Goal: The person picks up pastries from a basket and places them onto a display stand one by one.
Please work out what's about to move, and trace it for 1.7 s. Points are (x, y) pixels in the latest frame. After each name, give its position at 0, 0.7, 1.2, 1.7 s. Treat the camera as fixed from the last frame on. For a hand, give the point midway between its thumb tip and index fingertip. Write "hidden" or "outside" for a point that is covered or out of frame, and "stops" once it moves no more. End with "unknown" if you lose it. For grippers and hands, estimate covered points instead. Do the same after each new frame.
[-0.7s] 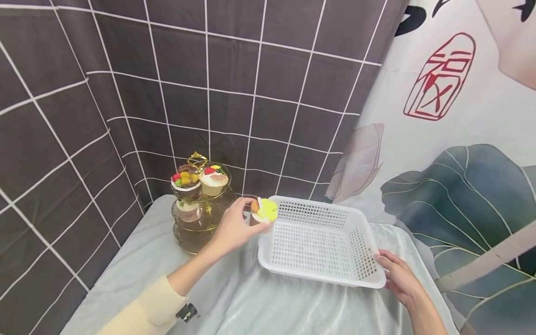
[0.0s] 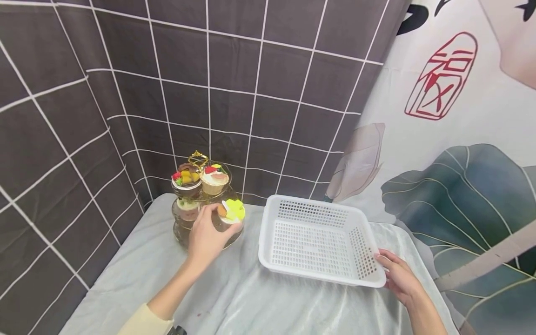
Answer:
cupcake with yellow-green topping: (231, 212) (218, 206) stops
left hand: (232, 216) (218, 211) stops

